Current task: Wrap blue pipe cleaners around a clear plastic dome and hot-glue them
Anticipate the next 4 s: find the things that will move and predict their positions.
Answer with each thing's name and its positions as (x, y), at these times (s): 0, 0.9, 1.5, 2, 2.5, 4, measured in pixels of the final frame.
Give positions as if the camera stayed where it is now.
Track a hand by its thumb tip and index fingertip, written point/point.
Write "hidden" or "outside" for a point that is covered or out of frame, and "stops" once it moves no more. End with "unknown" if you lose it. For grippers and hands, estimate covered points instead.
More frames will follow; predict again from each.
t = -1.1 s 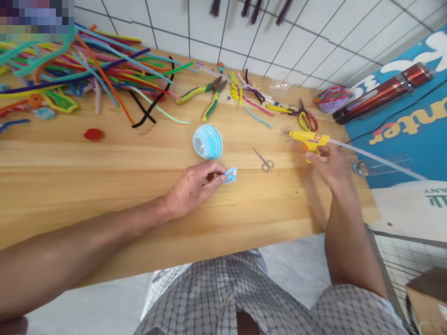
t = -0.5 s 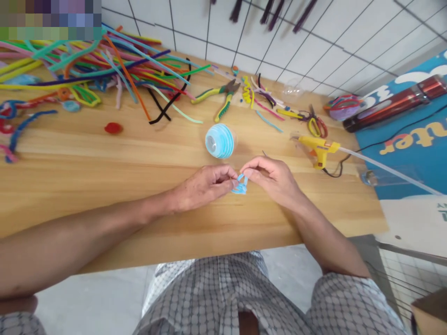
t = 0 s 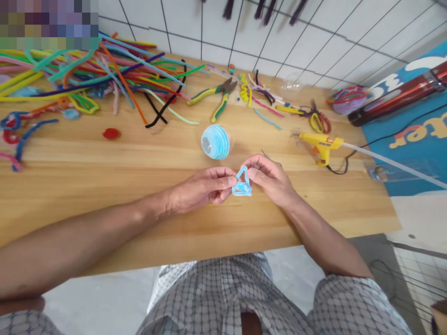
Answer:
light blue pipe cleaner: (242, 183) (234, 172) (233, 175) (234, 173) (232, 170) (234, 179)
left hand: (241, 179)/(237, 186) (242, 185)/(235, 183) (238, 188)/(231, 187) (239, 187)/(228, 188) (240, 181)/(228, 186) (245, 188)/(236, 191)
right hand: (245, 169)/(243, 171) (245, 177)/(238, 181) (243, 179)/(241, 184) (238, 181)/(239, 180) (236, 179)/(236, 178) (239, 180)/(242, 182)

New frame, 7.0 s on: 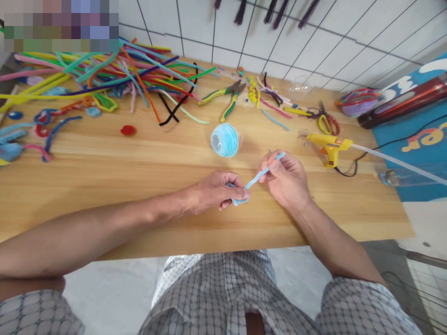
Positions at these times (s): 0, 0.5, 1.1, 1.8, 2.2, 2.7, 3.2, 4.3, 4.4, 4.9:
light blue pipe cleaner: (250, 184) (254, 172) (253, 174) (262, 165) (268, 170) (265, 174) (259, 169) (228, 161) stops
left hand: (256, 199)/(239, 198) (252, 185)/(247, 174) (256, 194)/(236, 203) (254, 188)/(243, 187) (246, 179)/(244, 182) (248, 180)/(245, 191) (252, 178)/(246, 178) (244, 165)/(237, 178) (243, 165)/(235, 179) (248, 171)/(240, 186)
right hand: (272, 160)/(267, 162) (253, 166)/(248, 170) (257, 164)/(252, 169) (257, 163)/(251, 169) (251, 171)/(248, 178) (275, 154)/(267, 173) (264, 159)/(256, 169) (235, 184)/(242, 194) (235, 185)/(244, 195) (242, 194)/(255, 210)

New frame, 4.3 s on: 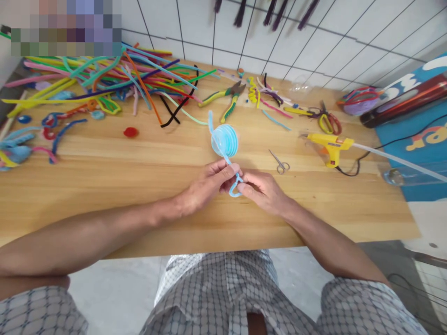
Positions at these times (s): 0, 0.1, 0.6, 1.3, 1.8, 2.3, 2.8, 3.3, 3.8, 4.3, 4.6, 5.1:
yellow hot glue gun: (332, 144) (332, 144) (332, 144) (332, 144) (332, 144) (329, 141) (281, 153) (273, 156) stops
light blue pipe cleaner: (228, 161) (228, 161) (229, 164) (248, 161) (246, 172) (257, 175) (255, 162) (252, 160) stops
left hand: (243, 165)/(237, 178) (243, 165)/(235, 179) (247, 171)/(239, 186) (245, 180)/(240, 185) (234, 185)/(236, 182) (242, 216)/(246, 187) (243, 211)/(245, 179) stops
right hand: (235, 184)/(242, 194) (235, 185)/(244, 195) (241, 194)/(255, 210) (247, 174)/(261, 190) (329, 161)/(343, 159) (319, 150)/(322, 151) (272, 166)/(284, 166) (271, 168)/(277, 167) stops

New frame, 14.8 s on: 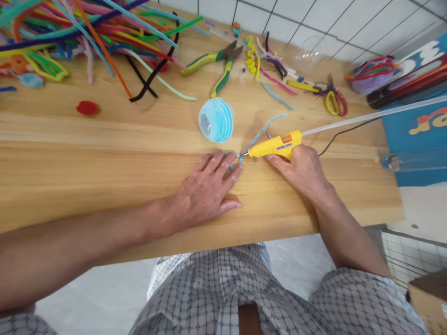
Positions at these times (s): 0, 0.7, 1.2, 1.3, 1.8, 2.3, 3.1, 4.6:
yellow hot glue gun: (278, 145) (277, 145) (278, 145) (278, 145) (277, 145) (278, 144) hidden (351, 124)
light blue pipe cleaner: (250, 145) (250, 145) (251, 145) (250, 145) (250, 145) (250, 144) (247, 146) (242, 157)
left hand: (236, 199)/(240, 166) (235, 200)/(240, 166) (236, 199)/(241, 167) (236, 199)/(241, 166) (235, 200)/(239, 166) (235, 199)/(240, 167) (234, 196)/(240, 167) (228, 177)/(225, 178)

